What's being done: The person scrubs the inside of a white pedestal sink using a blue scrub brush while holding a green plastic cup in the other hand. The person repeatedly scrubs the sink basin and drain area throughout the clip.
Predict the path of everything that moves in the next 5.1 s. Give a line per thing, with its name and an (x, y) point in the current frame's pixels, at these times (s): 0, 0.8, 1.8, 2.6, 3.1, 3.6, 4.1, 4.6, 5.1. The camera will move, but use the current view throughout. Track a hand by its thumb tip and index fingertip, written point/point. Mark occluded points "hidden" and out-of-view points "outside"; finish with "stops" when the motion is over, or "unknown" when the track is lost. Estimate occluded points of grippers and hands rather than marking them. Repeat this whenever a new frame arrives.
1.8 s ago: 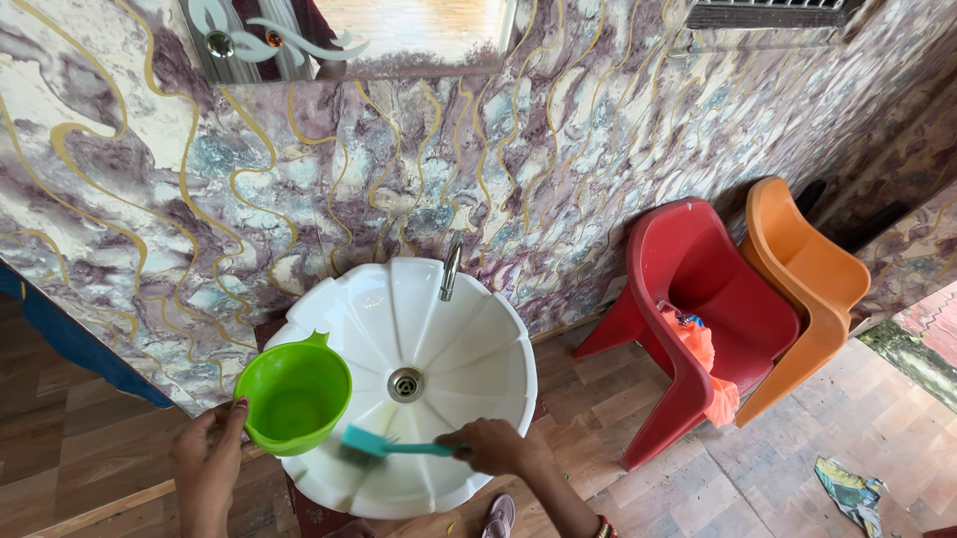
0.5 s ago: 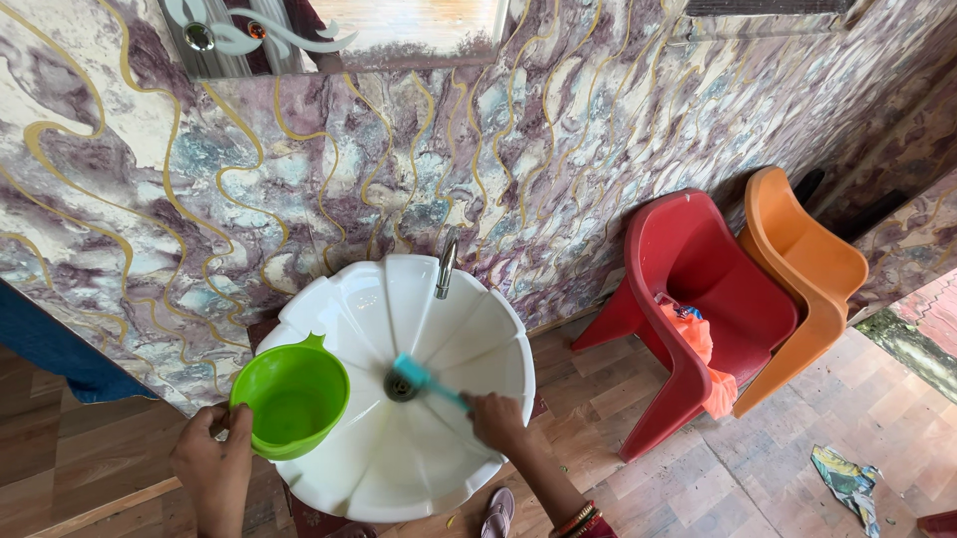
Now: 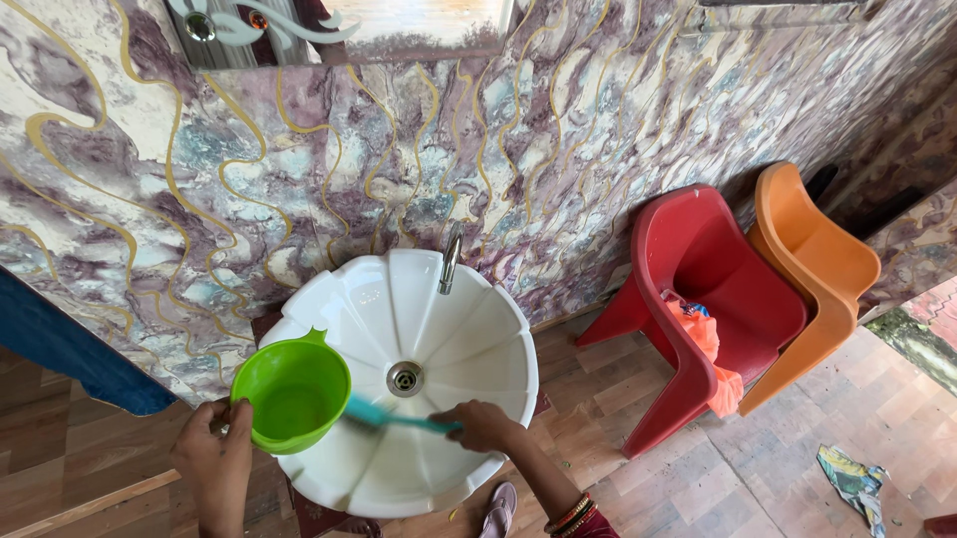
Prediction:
blue scrub brush: (393, 418) (450, 352) (383, 396) (447, 323) (424, 369) (391, 433) (406, 433) (438, 415) (442, 387)
right hand: (454, 433)/(436, 412) (486, 390)/(479, 365) (424, 423)/(408, 396) (458, 378)/(462, 346) (462, 409)/(452, 378) (449, 454)/(428, 434) (467, 463)/(446, 439) (492, 439)/(474, 422) (489, 421)/(476, 396)

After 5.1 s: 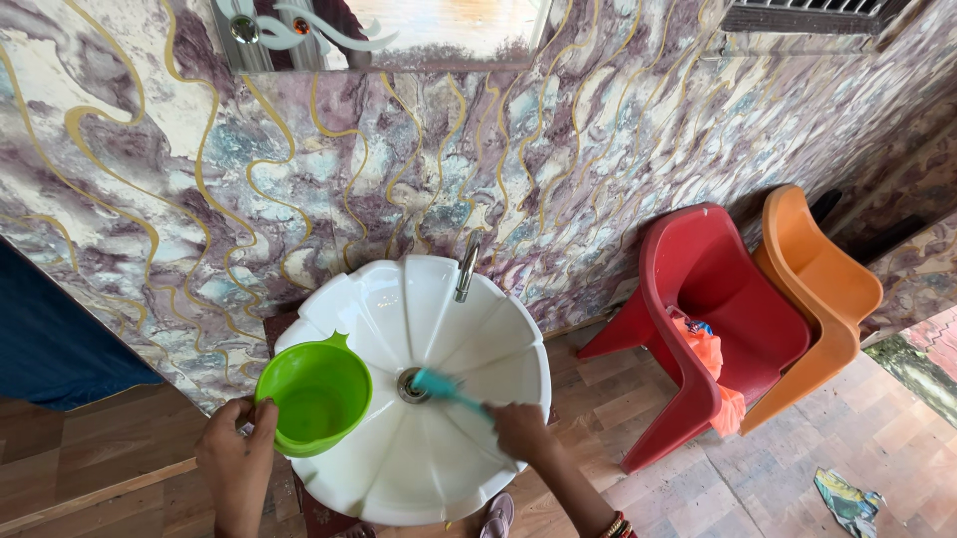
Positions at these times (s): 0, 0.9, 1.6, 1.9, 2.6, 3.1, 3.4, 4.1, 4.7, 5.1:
blue scrub brush: (452, 395) (401, 386) (410, 357) (399, 364) (393, 398) (429, 375) (418, 405) (447, 395) (473, 403) (394, 447)
right hand: (498, 430)/(485, 404) (447, 425)/(435, 395) (444, 404)/(439, 371) (430, 412)/(425, 374) (433, 439)/(423, 406) (456, 421)/(455, 384) (465, 441)/(452, 410) (486, 432)/(471, 402) (519, 434)/(505, 413) (460, 466)/(438, 443)

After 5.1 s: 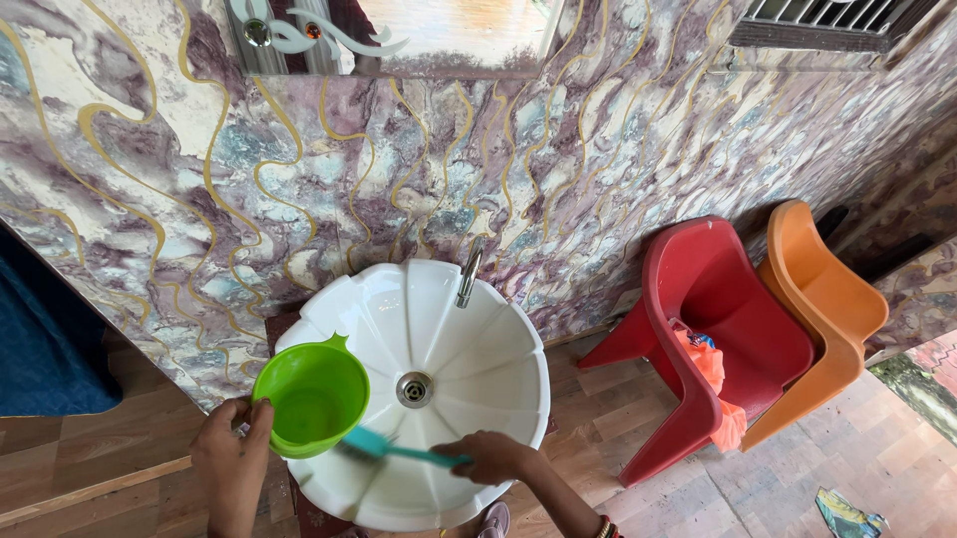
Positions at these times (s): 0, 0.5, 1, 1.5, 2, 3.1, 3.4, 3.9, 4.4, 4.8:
blue scrub brush: (393, 448) (454, 346) (457, 337) (444, 348) (432, 369) (394, 402) (449, 339) (466, 346) (479, 343) (420, 373)
right hand: (459, 470)/(438, 446) (469, 400)/(474, 368) (475, 390)/(480, 359) (469, 395)/(467, 364) (464, 414)/(456, 382) (434, 434)/(421, 406) (462, 395)/(469, 363) (484, 402)/(489, 368) (497, 395)/(493, 368) (456, 417)/(438, 394)

